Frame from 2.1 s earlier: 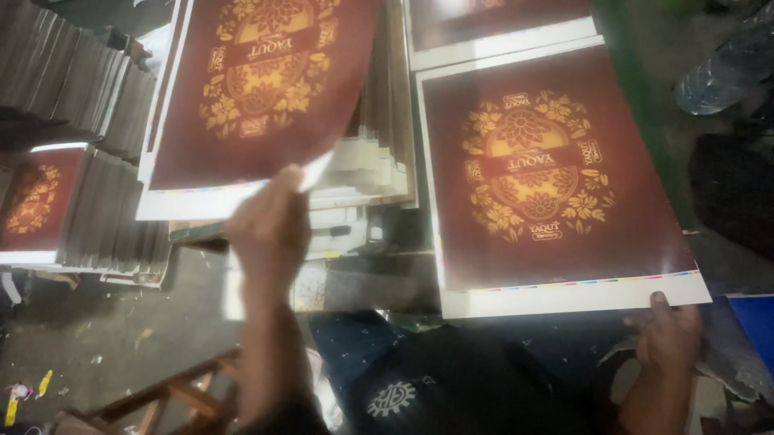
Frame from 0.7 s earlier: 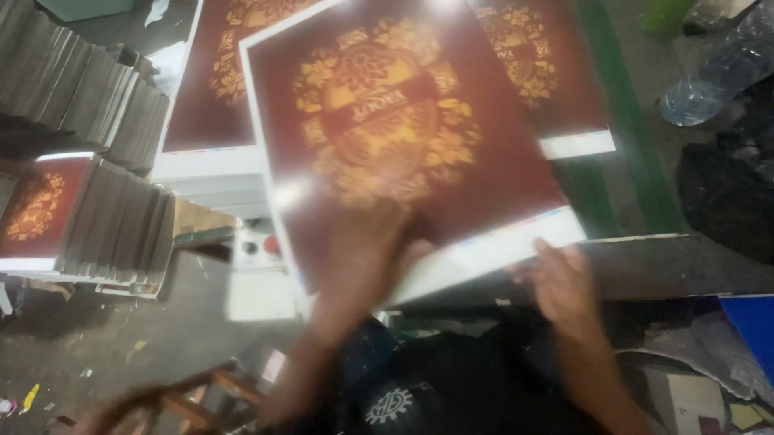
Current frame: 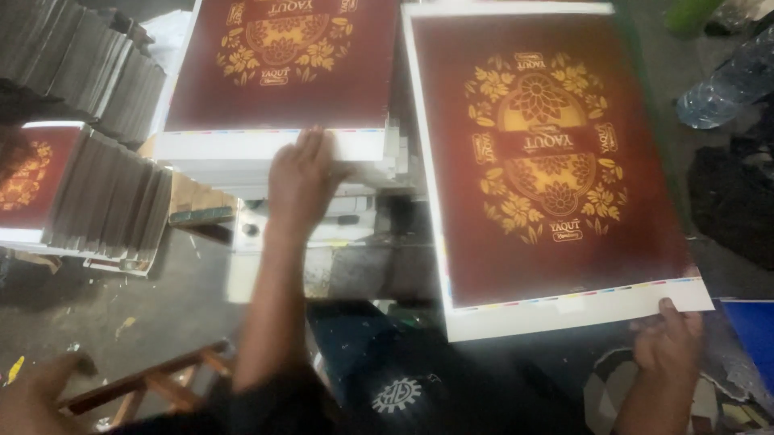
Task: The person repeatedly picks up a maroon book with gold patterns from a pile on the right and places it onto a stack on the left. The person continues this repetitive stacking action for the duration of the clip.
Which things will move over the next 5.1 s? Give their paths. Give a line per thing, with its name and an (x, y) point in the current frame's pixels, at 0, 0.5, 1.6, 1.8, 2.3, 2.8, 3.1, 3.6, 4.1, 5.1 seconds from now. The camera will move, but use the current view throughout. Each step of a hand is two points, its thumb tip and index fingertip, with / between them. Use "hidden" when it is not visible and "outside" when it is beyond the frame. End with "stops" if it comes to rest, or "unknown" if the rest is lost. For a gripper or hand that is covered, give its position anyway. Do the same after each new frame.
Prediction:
maroon sheet with gold pattern: (544, 145) (530, 166) (554, 61) (554, 61) (554, 61) (554, 61) hidden hidden hidden hidden
maroon sheet with gold pattern: (285, 24) (286, 37) (377, 92) (404, 99) (527, 150) (547, 170) (533, 166) (527, 123) (518, 38) (518, 38)
maroon sheet with gold pattern: hidden hidden (215, 45) (215, 45) (215, 45) (293, 32) (304, 61) (302, 73) (372, 104) (544, 165)
left hand: (354, 171)/(325, 132) (309, 133)/(310, 141) (502, 283)/(492, 261) (462, 266)/(454, 226) (369, 176)/(332, 127) (313, 116)/(316, 121) (355, 188)/(353, 180) (367, 205)/(360, 192) (503, 289)/(499, 260) (350, 165)/(331, 131)
right hand: (662, 297)/(674, 276) (651, 295)/(650, 290) (508, 259)/(484, 253) (543, 245)/(527, 241) (641, 293)/(644, 288) (651, 302)/(655, 291) (636, 291)/(636, 283) (617, 247)/(612, 246) (511, 255)/(486, 237) (672, 296)/(680, 282)

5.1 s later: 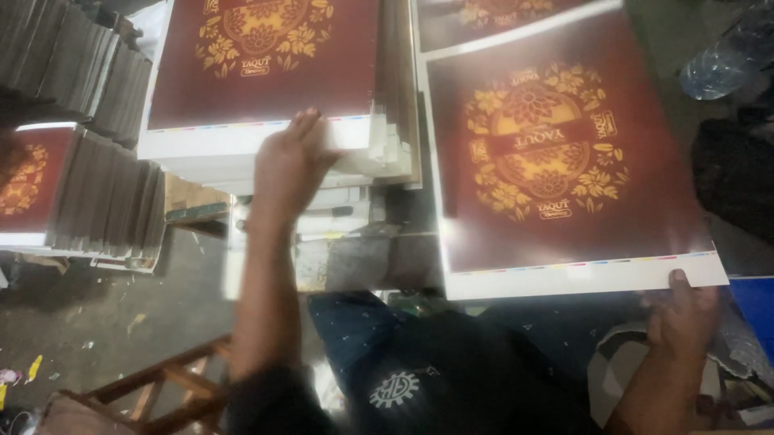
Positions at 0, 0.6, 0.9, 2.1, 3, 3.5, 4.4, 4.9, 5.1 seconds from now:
maroon sheet with gold pattern: (538, 143) (523, 143) (518, 117) (523, 0) (523, 0) hidden hidden hidden hidden
maroon sheet with gold pattern: (266, 18) (281, 43) (281, 45) (444, 112) (533, 147) (520, 107) (508, 55) (498, 8) (498, 8)
maroon sheet with gold pattern: hidden hidden hidden (224, 20) (259, 18) (279, 42) (375, 91) (502, 137) (531, 148)
left hand: (341, 153)/(320, 120) (343, 172)/(340, 172) (345, 175)/(342, 165) (329, 157)/(327, 151) (294, 116)/(292, 127) (334, 175)/(331, 168) (474, 241)/(458, 210) (358, 151)/(314, 107) (356, 161)/(318, 117)
right hand: (674, 270)/(683, 256) (647, 267)/(643, 263) (634, 222)/(639, 209) (605, 244)/(604, 228) (656, 274)/(662, 260) (629, 228)/(633, 217) (573, 231)/(568, 210) (647, 270)/(661, 253) (666, 283)/(672, 276)

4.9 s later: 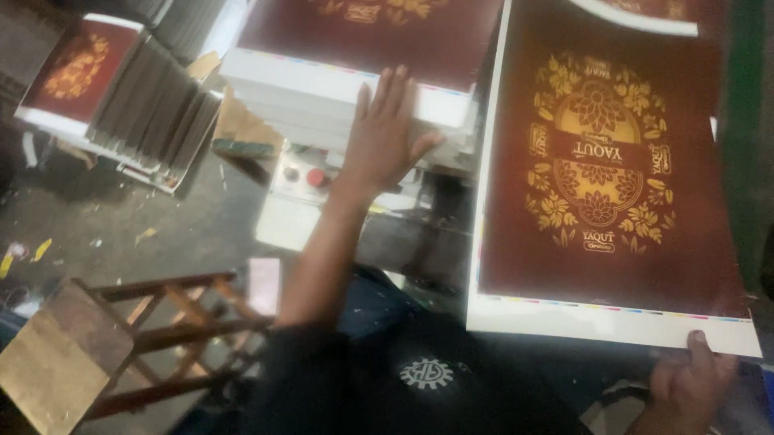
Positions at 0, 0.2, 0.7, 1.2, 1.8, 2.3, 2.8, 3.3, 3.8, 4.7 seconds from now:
maroon sheet with gold pattern: (601, 155) (623, 175) (627, 182) (629, 137) outside outside outside outside outside hidden
maroon sheet with gold pattern: (369, 18) (369, 18) outside outside (488, 55) (571, 114) (609, 190) (603, 186) (620, 134) (719, 45)
maroon sheet with gold pattern: hidden hidden hidden hidden outside outside outside outside (416, 3) (525, 96)
left hand: (442, 129)/(411, 71) (435, 139)/(410, 82) (402, 95)/(400, 102) (425, 146)/(426, 137) (546, 287)/(546, 268) (433, 128)/(428, 128) (422, 140)/(410, 105) (425, 147)/(420, 152) (418, 157)/(418, 149) (474, 197)/(472, 180)
right hand: (692, 333)/(711, 321) (705, 352)/(712, 347) (695, 350)/(709, 344) (685, 279)/(687, 269) (569, 270)/(549, 261) (680, 308)/(685, 298) (703, 353)/(694, 352) (693, 348)/(702, 338) (687, 288)/(679, 284) (631, 278)/(620, 268)

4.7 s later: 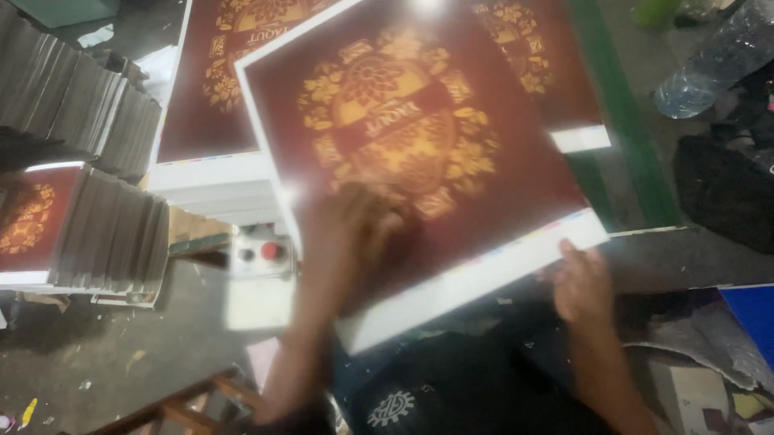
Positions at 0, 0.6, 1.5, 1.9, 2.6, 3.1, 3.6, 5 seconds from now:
maroon sheet with gold pattern: (393, 126) (512, 154) (505, 140) (507, 108) (507, 108) (507, 108) (507, 108) hidden
maroon sheet with gold pattern: (230, 51) (230, 51) (273, 69) (284, 74) (390, 105) (490, 149) (522, 167) (482, 24)
maroon sheet with gold pattern: hidden hidden hidden hidden (228, 50) (228, 50) (276, 42) (356, 116)
left hand: (390, 220)/(384, 205) (355, 187)/(320, 147) (344, 190)/(339, 183) (333, 197)/(331, 191) (440, 252)/(426, 219) (364, 189)/(328, 146) (334, 142)/(323, 153) (476, 270)/(468, 239)
right hand: (566, 245)/(555, 240) (652, 287)/(642, 282) (626, 247)/(626, 245) (598, 236)/(612, 229) (535, 239)/(524, 241) (638, 269)/(637, 264) (649, 285)/(656, 273) (515, 243)/(499, 243)

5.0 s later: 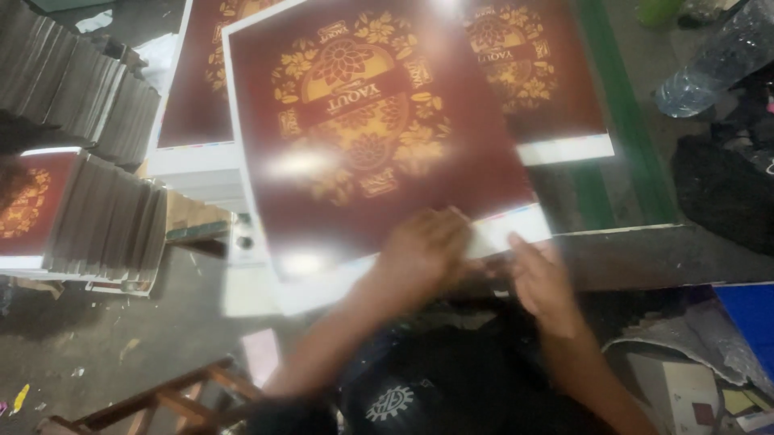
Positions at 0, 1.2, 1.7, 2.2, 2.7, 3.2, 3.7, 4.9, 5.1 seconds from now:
maroon sheet with gold pattern: (357, 103) (528, 162) (508, 121) (488, 12) (488, 12) (488, 12) (488, 12) hidden hidden
maroon sheet with gold pattern: (208, 54) (273, 35) (272, 41) (303, 64) (389, 107) (505, 147) (523, 159) (507, 56) (507, 56)
maroon sheet with gold pattern: hidden hidden hidden (181, 97) (181, 97) (181, 97) (269, 51) (330, 86) (359, 92)
left hand: (474, 263)/(467, 232) (304, 131)/(302, 143) (337, 173)/(329, 175) (413, 205)/(408, 202) (424, 233)/(410, 204) (337, 189)/(322, 155) (318, 184)/(313, 181) (474, 247)/(467, 223) (470, 261)/(459, 224)
right hand: (514, 237)/(498, 237) (652, 287)/(653, 277) (626, 229)/(631, 217) (520, 241)/(516, 223) (561, 237)/(552, 237) (644, 281)/(645, 266) (645, 282)/(648, 274) (489, 240)/(469, 235) (521, 218)/(502, 218)

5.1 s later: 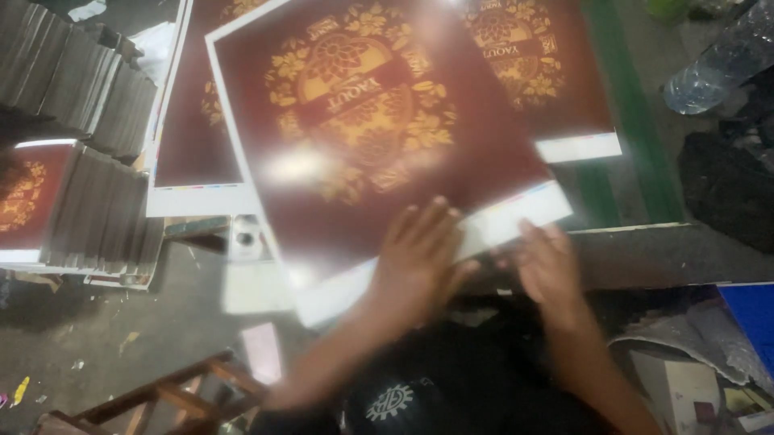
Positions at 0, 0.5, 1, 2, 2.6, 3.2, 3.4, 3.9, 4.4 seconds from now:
maroon sheet with gold pattern: (360, 99) (493, 129) (534, 160) (491, 12) (491, 12) (491, 12) (491, 12) (491, 12) hidden
maroon sheet with gold pattern: (200, 85) (200, 85) (273, 60) (277, 84) (390, 101) (531, 140) (534, 155) (523, 155) (509, 116)
maroon sheet with gold pattern: hidden hidden hidden hidden (265, 21) (265, 21) (265, 21) (269, 43) (274, 58)
left hand: (474, 268)/(463, 231) (347, 213)/(325, 174) (293, 176)/(301, 182) (327, 207)/(326, 209) (474, 269)/(460, 224) (352, 173)/(311, 130) (338, 166)/(309, 133) (309, 146)/(307, 150) (330, 190)/(326, 182)
right hand: (524, 222)/(505, 222) (646, 264)/(647, 250) (667, 288)/(674, 270) (593, 244)/(606, 232) (523, 236)/(507, 234) (644, 273)/(648, 261) (651, 278)/(654, 268) (632, 277)/(637, 269) (605, 216)/(605, 210)

